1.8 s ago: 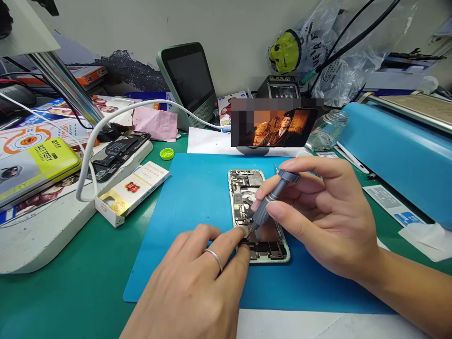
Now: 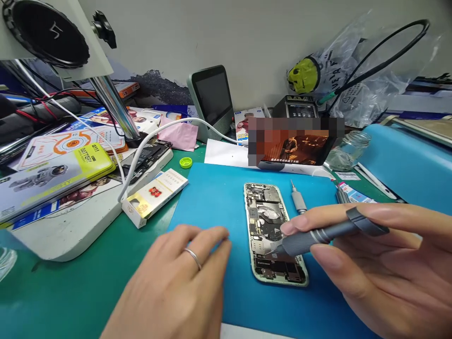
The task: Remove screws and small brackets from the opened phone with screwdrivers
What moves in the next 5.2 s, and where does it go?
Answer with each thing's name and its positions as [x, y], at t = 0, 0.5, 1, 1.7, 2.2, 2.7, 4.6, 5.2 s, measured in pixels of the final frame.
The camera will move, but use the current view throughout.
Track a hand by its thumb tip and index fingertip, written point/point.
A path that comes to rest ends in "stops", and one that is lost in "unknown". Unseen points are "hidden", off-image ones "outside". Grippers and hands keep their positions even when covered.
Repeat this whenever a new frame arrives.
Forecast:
dark gray screwdriver: hidden hidden hidden [308, 220] [295, 217] [298, 217] [290, 209] [294, 210]
left hand: [210, 260]/[231, 250] [204, 260]/[222, 252] [199, 257]/[221, 241] [252, 288]/[271, 254] [261, 289]/[273, 252] [264, 288]/[272, 251] [269, 290]/[267, 253] [272, 302]/[263, 249]

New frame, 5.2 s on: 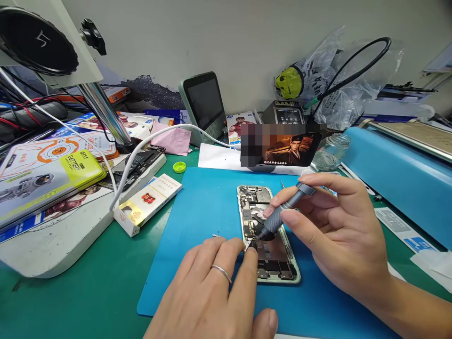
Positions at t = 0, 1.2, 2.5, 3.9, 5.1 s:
dark gray screwdriver: [284, 210] [295, 208] [337, 205] hidden hidden
square metal cover plate: [250, 244] [196, 216] stops
left hand: [266, 300]/[257, 249] [207, 255]/[199, 215] outside/[280, 273] [294, 316]/[282, 277] [306, 324]/[286, 281]
right hand: [284, 207]/[301, 184] [295, 208]/[319, 181] [337, 205]/[367, 175] [316, 213]/[310, 225] [296, 233]/[284, 225]

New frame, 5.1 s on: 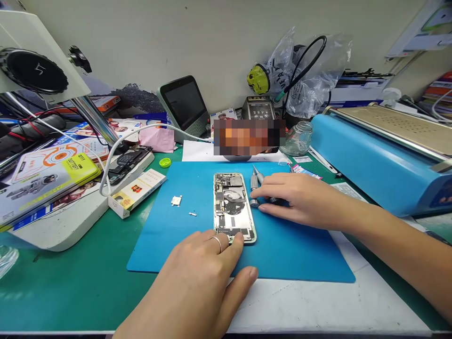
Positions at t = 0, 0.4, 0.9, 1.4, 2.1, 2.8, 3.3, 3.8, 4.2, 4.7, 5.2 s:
dark gray screwdriver: hidden hidden hidden [292, 187] [292, 187] [292, 187] [292, 187] [292, 187] [286, 189] [270, 180] [258, 176]
light gray screwdriver: [261, 179] [261, 179] [259, 178] [276, 178] [273, 191] [299, 168] [313, 149] [293, 176] [290, 176] [276, 175] [264, 188]
right hand: [258, 205]/[251, 201] [257, 202]/[253, 203] [259, 199]/[252, 200] [292, 174]/[272, 171] [278, 193]/[266, 180] [276, 174]/[289, 170] [289, 150]/[303, 151] [288, 183]/[290, 184] [284, 183]/[281, 183] [268, 176]/[259, 178] [255, 193]/[251, 187]

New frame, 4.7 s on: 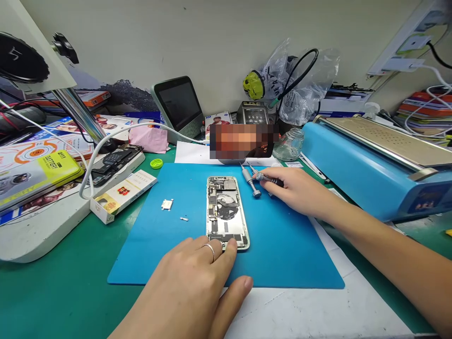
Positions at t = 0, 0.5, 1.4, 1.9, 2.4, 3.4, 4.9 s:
dark gray screwdriver: [264, 185] [253, 181] [247, 179] stops
light gray screwdriver: [269, 179] [257, 192] [257, 191] [272, 173] [294, 184] [302, 226] [261, 203]
right hand: [262, 180]/[253, 182] [248, 197]/[244, 191] [245, 195]/[249, 198] [265, 172]/[280, 191] [267, 178]/[304, 201] [296, 192]/[310, 227] [248, 217]/[240, 181]

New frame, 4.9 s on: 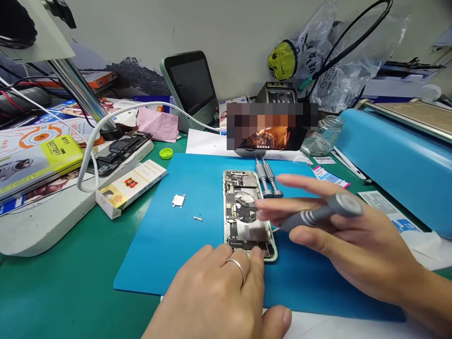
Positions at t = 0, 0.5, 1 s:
light gray screwdriver: [314, 216] [320, 218] [326, 220]

